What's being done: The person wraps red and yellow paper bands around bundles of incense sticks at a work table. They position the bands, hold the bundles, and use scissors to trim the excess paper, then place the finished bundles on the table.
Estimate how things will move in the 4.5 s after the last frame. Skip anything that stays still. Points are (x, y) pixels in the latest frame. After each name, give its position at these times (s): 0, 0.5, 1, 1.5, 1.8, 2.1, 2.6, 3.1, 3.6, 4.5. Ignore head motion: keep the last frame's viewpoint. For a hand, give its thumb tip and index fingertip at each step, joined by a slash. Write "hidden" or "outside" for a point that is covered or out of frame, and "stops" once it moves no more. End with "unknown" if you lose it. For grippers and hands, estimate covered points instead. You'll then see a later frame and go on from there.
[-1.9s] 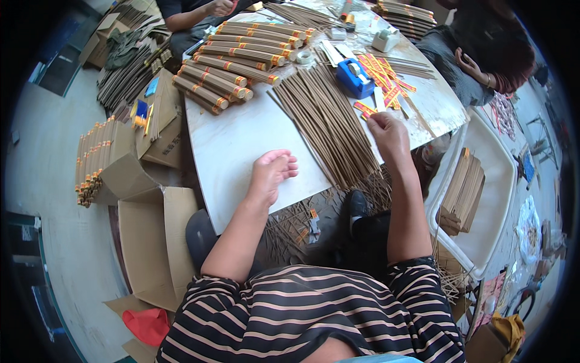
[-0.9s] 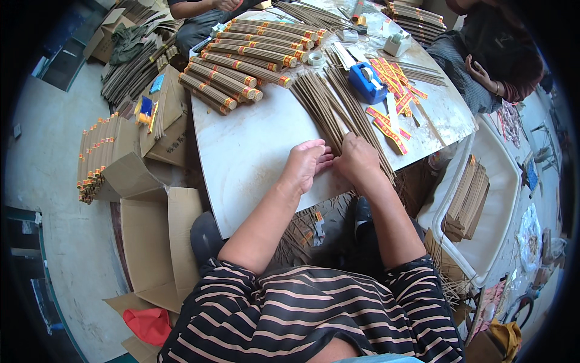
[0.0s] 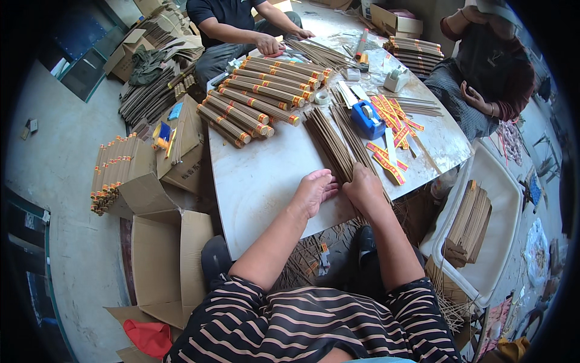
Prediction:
left hand: (330, 176)/(331, 171) (331, 176)/(332, 172) (327, 174)/(328, 178) (313, 169)/(316, 175) (302, 167)/(304, 173) (291, 162)/(302, 163) (289, 163)/(323, 156) (276, 164)/(302, 157) (256, 169)/(272, 164) (217, 155)/(227, 149)
right hand: (351, 182)/(358, 176) (354, 179)/(360, 170) (353, 180)/(360, 173) (350, 175)/(362, 165) (350, 163)/(361, 148) (330, 160)/(333, 144) (326, 154)/(335, 129) (338, 147)/(349, 127) (339, 148)/(348, 131) (331, 151)/(334, 137)

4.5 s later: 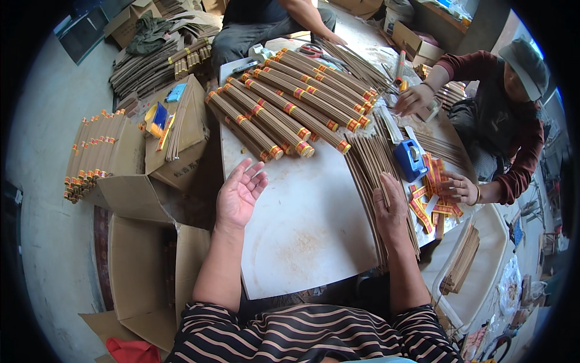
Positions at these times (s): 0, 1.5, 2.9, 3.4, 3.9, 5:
left hand: (239, 168)/(250, 161) (212, 219)/(218, 210) (198, 201)/(198, 194) (210, 223)/(208, 210) (202, 231)/(199, 220) unknown
right hand: (378, 191)/(384, 176) (349, 273)/(342, 266) (308, 301)/(308, 301) (357, 286)/(361, 280) (420, 230)/(431, 220) (435, 186)/(440, 186)

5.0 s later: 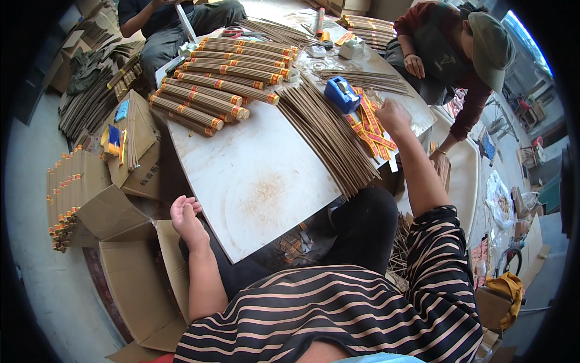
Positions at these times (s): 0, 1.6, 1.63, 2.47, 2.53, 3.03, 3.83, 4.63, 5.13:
blue tape dispenser: (342, 95) (335, 93) (332, 92) (329, 85) stops
pile of short red and yellow paper bands: (369, 125) (369, 125) (369, 125) (363, 114) (363, 114) (360, 115) (354, 110) (369, 96) (364, 103)
right hand: (376, 112)/(382, 112) (338, 102)/(348, 95) (335, 101)/(346, 94) (355, 127)/(377, 118) (353, 128)/(374, 119) (358, 117)/(379, 113) (350, 118)/(366, 117) (363, 100)/(368, 99) (361, 105)/(364, 104)

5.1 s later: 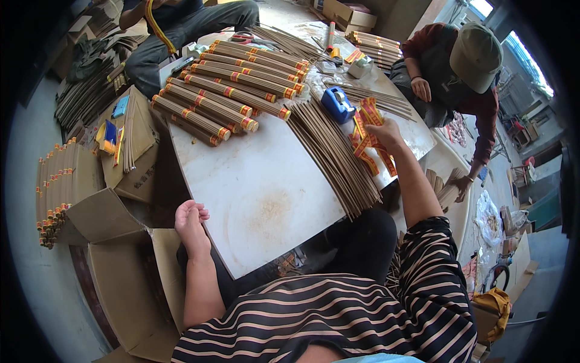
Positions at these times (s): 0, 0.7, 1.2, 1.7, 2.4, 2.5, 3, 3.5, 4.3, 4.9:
pile of short red and yellow paper bands: (372, 125) (300, 157) (287, 145) stops
stack of long red and yellow paper strips: (159, 31) (159, 31) (159, 31) (159, 31) (222, 63) (223, 62) (223, 76) (204, 63) (210, 57) (212, 59)
left hand: (195, 207)/(195, 201) (197, 208)/(197, 202) (201, 209)/(200, 202) (181, 149)/(181, 142) (195, 138)/(197, 133) (196, 140)/(198, 134) (202, 124)/(208, 121) (244, 69)/(250, 73) (235, 82)/(241, 89) (233, 86)/(236, 92)
right hand: (368, 127)/(370, 126) (292, 157)/(299, 156) (287, 140)/(299, 131) (257, 42)/(258, 57) (232, 45)/(225, 58) (235, 44)/(229, 55) (239, 51)/(235, 55) (236, 53)/(233, 56) (250, 34)/(244, 39) (250, 35)/(245, 38)

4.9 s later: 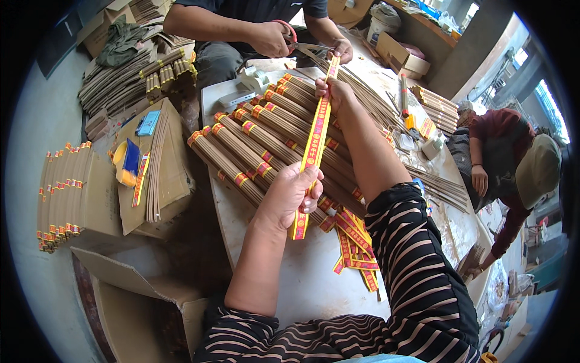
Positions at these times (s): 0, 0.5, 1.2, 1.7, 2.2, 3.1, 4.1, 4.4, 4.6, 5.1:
right hand: (325, 76)/(320, 79) (324, 78)/(321, 79) (324, 78)/(320, 80) (323, 79)/(320, 80) (323, 79)/(320, 80) (324, 79)/(319, 81) (322, 78)/(319, 80) (322, 76)/(319, 79) (322, 75)/(318, 79) (316, 81)/(308, 82)

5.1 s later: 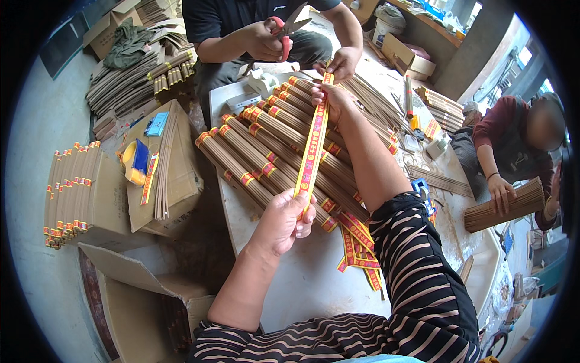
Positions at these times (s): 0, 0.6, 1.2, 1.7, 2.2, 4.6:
right hand: (320, 84)/(313, 84) (320, 84)/(317, 86) (322, 84)/(319, 86) (324, 85)/(321, 86) (324, 85)/(321, 86) (331, 84)/(329, 85)

